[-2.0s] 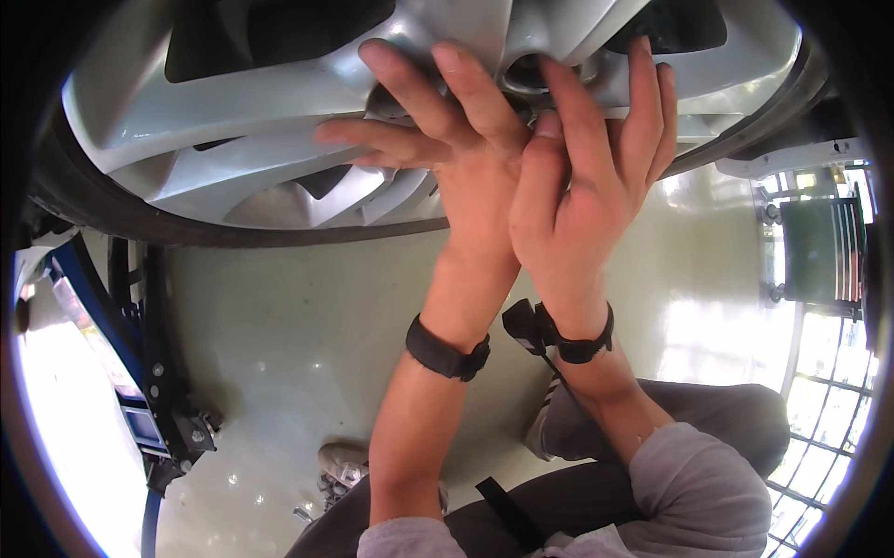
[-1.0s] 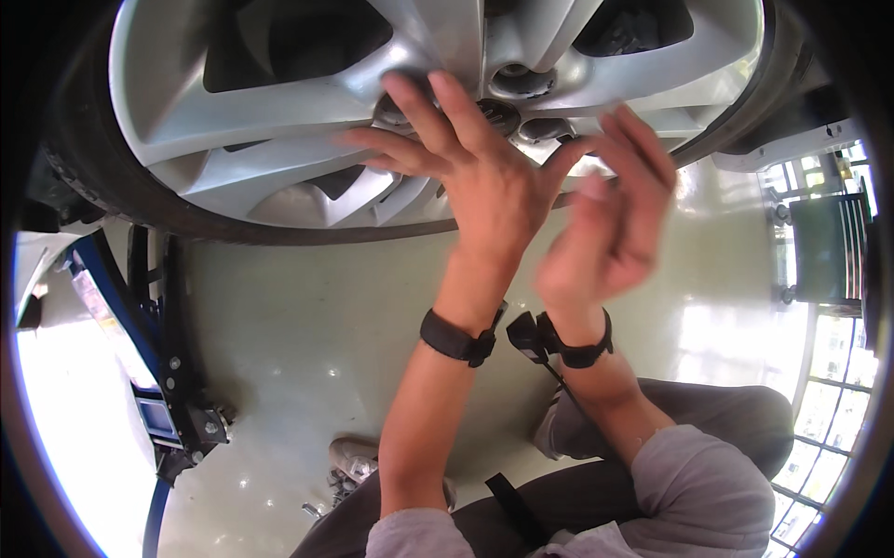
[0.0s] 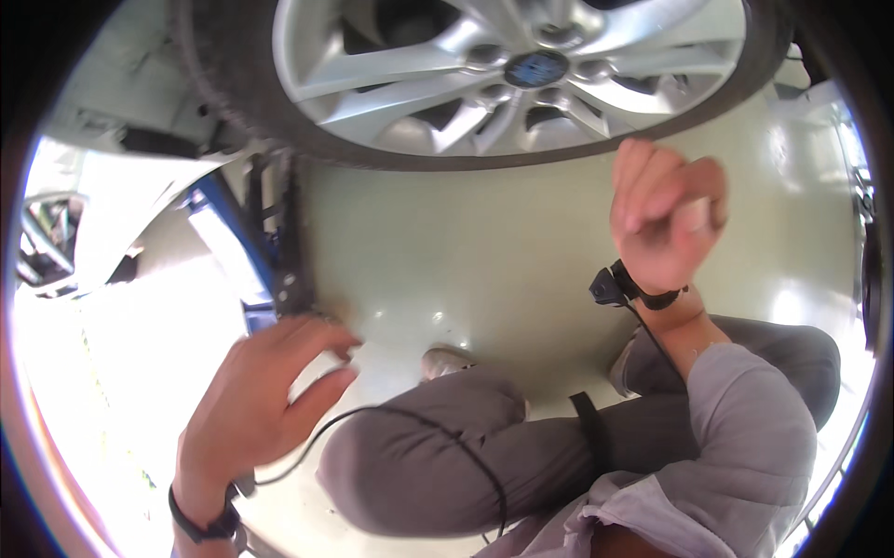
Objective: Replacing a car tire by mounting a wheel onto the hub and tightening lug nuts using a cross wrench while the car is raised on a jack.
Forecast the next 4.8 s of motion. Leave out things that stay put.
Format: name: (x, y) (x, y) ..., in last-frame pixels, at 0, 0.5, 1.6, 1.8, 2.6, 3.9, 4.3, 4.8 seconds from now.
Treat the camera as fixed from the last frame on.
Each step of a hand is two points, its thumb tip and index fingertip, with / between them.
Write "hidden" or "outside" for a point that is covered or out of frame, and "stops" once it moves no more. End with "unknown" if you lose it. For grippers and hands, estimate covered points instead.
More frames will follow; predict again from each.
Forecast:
metal lug nut: hidden hidden hidden hidden (453, 340) (465, 302) (459, 303) (437, 201)
gray-handled ratchet wrench: hidden hidden hidden hidden (412, 427) (433, 440) (441, 442) (442, 422)
left hand: (347, 384)/(353, 354) (86, 442)/(110, 351) (459, 406)/(444, 399) (465, 405)/(450, 398) (469, 345)/(450, 338) (415, 439)/(419, 430) (422, 434)/(427, 427) (433, 422)/(426, 427)
right hand: (674, 208)/(650, 204) (406, 309)/(424, 302) (452, 303)/(456, 297) (457, 311)/(460, 304) (448, 340)/(445, 340) (458, 304)/(463, 304) (458, 308)/(456, 306) (436, 214)/(438, 194)

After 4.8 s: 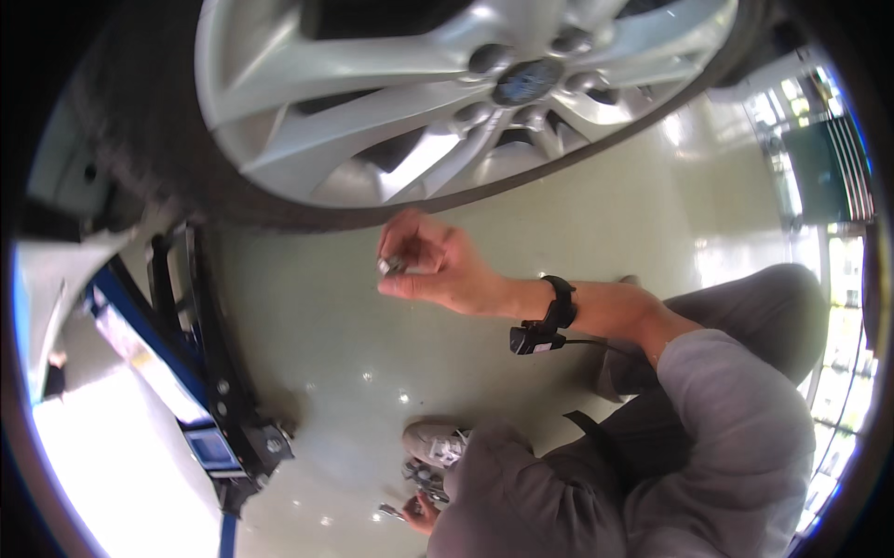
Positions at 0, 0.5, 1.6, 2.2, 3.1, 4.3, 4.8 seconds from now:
metal lug nut: (390, 265) (497, 146) (553, 132) (553, 123) (514, 113) (501, 115) (502, 116)
left hand: (418, 492)/(412, 498) (367, 387)/(358, 375) (468, 173)/(533, 219) (329, 57)/(412, 86) (371, 128)/(504, 105) (373, 143)/(498, 123) (479, 153)/(455, 141)
right hand: (391, 280)/(388, 255) (490, 151)/(502, 136) (550, 140)/(563, 132) (550, 131)/(556, 128) (510, 137)/(526, 133) (484, 152)/(507, 114) (481, 166)/(499, 124)

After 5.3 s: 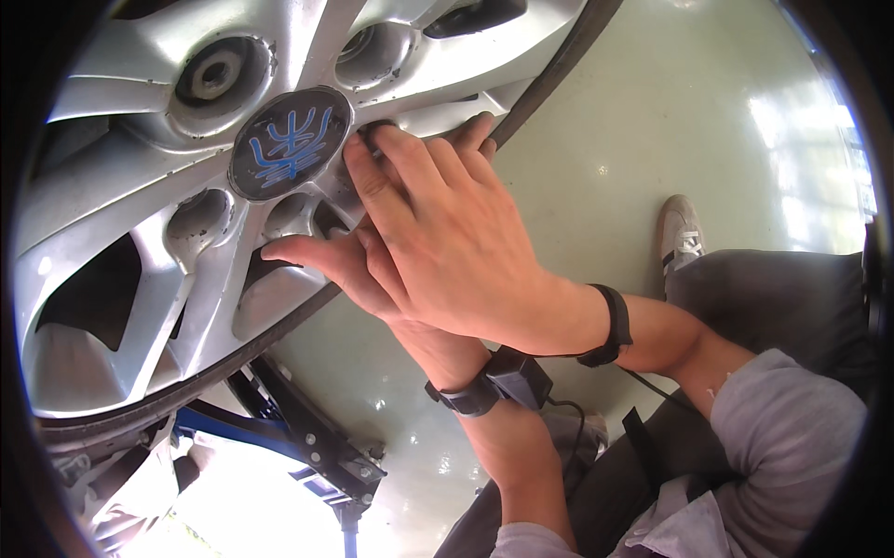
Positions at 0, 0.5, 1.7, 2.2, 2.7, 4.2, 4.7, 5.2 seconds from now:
metal lug nut: (372, 138) (373, 143) (360, 135) stops
left hand: (434, 242)/(395, 216) (393, 231)/(367, 205) (426, 244)/(387, 223) (418, 258)/(389, 228) (419, 261)/(397, 230) (414, 269)/(406, 235) (417, 262)/(399, 234) (410, 265)/(395, 229)
right hand: (321, 254)/(369, 153) (356, 245)/(378, 158) (314, 253)/(383, 150) (322, 254)/(377, 169) (318, 256)/(375, 155) (320, 265)/(374, 165) (336, 266)/(379, 174) (387, 241)/(366, 141)

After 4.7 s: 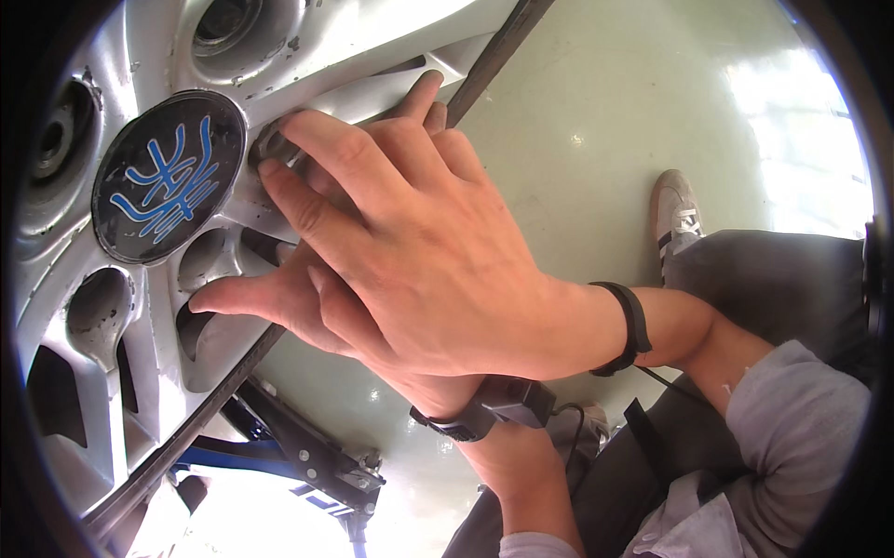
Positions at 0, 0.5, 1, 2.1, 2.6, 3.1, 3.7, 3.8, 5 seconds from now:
left hand: (374, 291)/(353, 251) (366, 292)/(349, 243) (391, 273)/(343, 242) (413, 263)/(356, 232) (410, 257)/(351, 229) (406, 261)/(342, 235) (399, 260)/(344, 235) (397, 255)/(340, 229) (263, 252)/(323, 129)
right hand: (273, 317)/(314, 187) (332, 271)/(285, 151) (265, 313)/(312, 185) (265, 304)/(308, 176) (262, 300)/(309, 172) (255, 303)/(304, 169) (255, 294)/(302, 167) (260, 293)/(303, 166) (339, 247)/(301, 204)

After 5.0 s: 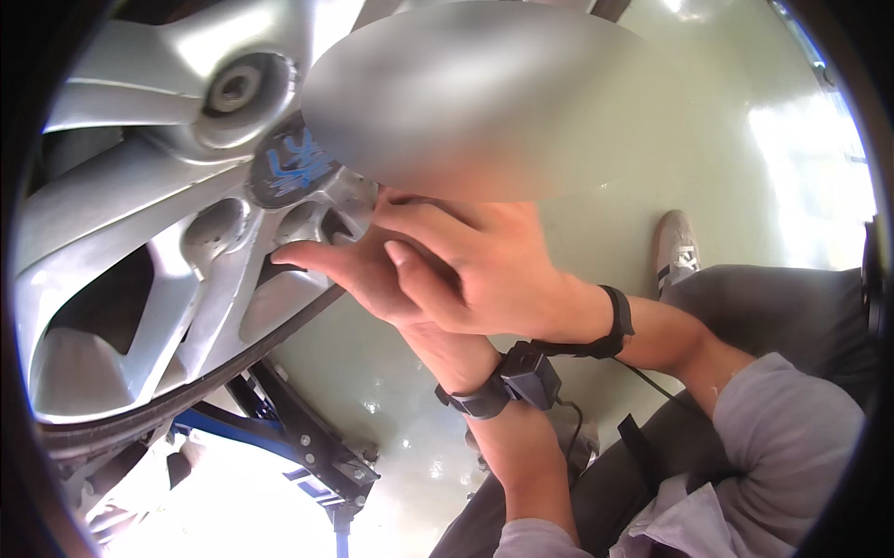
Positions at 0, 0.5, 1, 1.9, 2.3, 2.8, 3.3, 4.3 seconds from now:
green-handled cross wrench: hidden hidden (538, 522) (538, 522) (538, 522) (541, 515) outside outside
left hand: (337, 240)/(396, 154) (397, 215)/(448, 153) (665, 530)/(591, 480) outside (547, 498)/(532, 514) (554, 490)/(550, 499) outside (473, 556)/(527, 543)
right hand: (403, 245)/(383, 209) (531, 145)/(511, 124) (371, 324)/(316, 249) (433, 518)/(433, 520) (468, 479)/(465, 474) (512, 479)/(508, 472) (525, 496)/(519, 493) (540, 493)/(542, 466)

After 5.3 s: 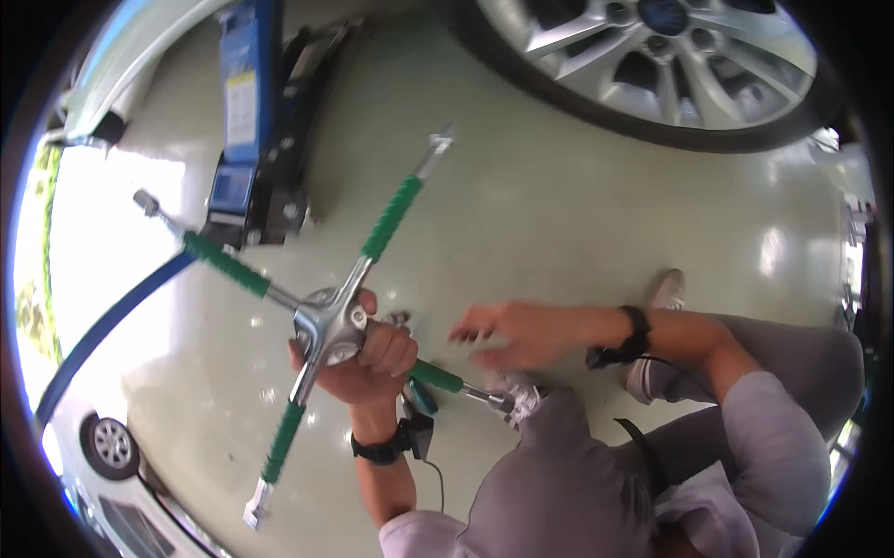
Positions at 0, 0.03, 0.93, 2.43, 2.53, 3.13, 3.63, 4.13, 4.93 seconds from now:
green-handled cross wrench: (330, 325) (335, 318) (648, 206) (690, 184) (684, 194) (660, 198) (678, 190) (654, 196) (698, 200)
left hand: (286, 346)/(370, 311) (287, 340)/(370, 296) (569, 185)/(594, 173) (667, 207)/(658, 197) (669, 218)/(656, 208) (622, 264)/(612, 237) (562, 133)/(571, 155) (683, 250)/(676, 223) (688, 230)/(698, 216)
right hand: (476, 337)/(472, 329) (470, 361)/(466, 353) (727, 312)/(743, 314) (726, 136)/(698, 153) (787, 163)/(746, 173) (742, 288)/(736, 280) (690, 274)/(688, 265) (741, 280)/(747, 253) (704, 384)/(699, 370)

